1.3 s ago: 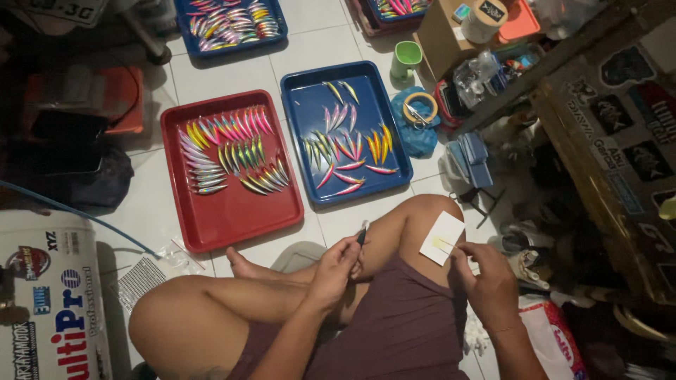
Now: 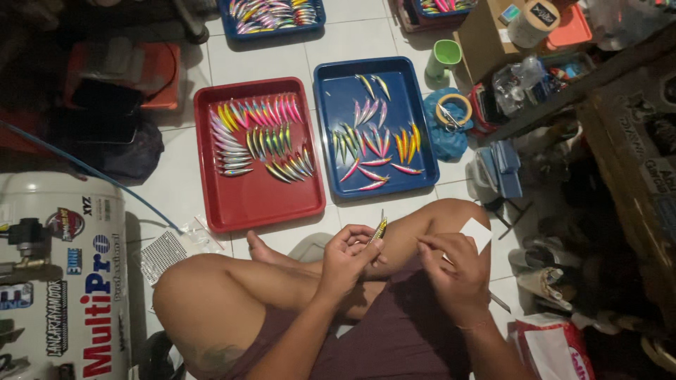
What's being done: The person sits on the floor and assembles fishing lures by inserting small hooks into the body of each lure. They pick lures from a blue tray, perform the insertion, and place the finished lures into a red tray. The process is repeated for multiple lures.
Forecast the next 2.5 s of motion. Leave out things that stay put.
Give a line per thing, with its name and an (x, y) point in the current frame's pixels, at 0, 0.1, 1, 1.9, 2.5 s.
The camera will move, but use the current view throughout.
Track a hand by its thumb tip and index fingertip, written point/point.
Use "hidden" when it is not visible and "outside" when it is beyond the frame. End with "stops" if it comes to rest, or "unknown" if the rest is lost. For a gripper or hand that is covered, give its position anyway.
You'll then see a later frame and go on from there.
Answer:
thin wooden toothpick: (416, 240) (408, 238) (402, 231) stops
right hand: (422, 246)/(422, 239) (415, 243)/(414, 239) (411, 237)/(408, 236) stops

